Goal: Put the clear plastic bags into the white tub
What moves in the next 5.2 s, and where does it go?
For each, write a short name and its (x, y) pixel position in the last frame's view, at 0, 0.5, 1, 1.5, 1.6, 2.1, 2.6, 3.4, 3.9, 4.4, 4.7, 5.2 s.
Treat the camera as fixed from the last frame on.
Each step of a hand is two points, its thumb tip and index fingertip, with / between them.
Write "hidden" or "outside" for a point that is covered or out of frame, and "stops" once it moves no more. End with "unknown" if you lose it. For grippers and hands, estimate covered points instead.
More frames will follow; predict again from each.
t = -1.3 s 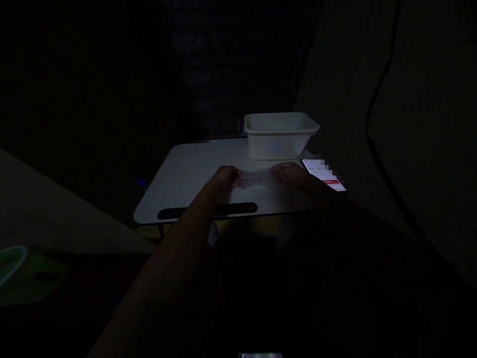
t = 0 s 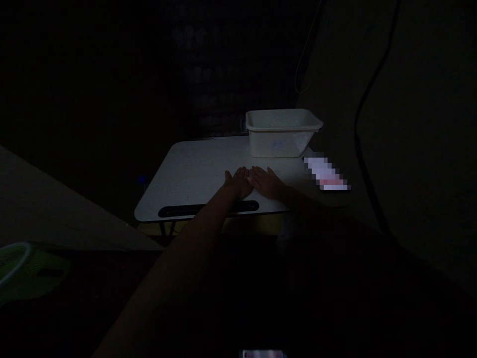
right hand: (249, 181)/(249, 173) (254, 180)/(254, 172) (266, 177)/(265, 171) (272, 172)/(273, 167) (269, 169)/(271, 162) (254, 180)/(252, 173) (263, 178)/(262, 170) (268, 171)/(270, 163) (255, 181)/(253, 172) (265, 177)/(264, 170) (269, 176)/(267, 171) (263, 174)/(263, 165)

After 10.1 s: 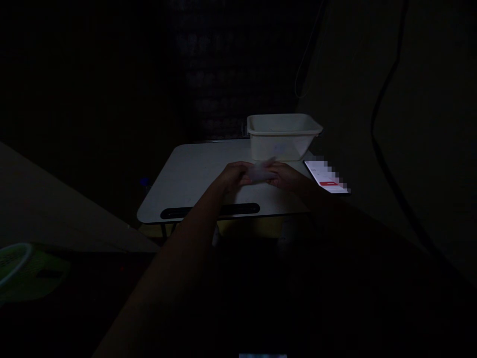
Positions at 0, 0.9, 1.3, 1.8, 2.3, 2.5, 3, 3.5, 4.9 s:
clear plastic bag: (259, 172) hidden hidden hidden hidden (259, 184) (256, 186) (259, 171) (290, 134)
left hand: (248, 172)/(253, 167) (257, 188)/(254, 175) (257, 188)/(254, 175) unknown

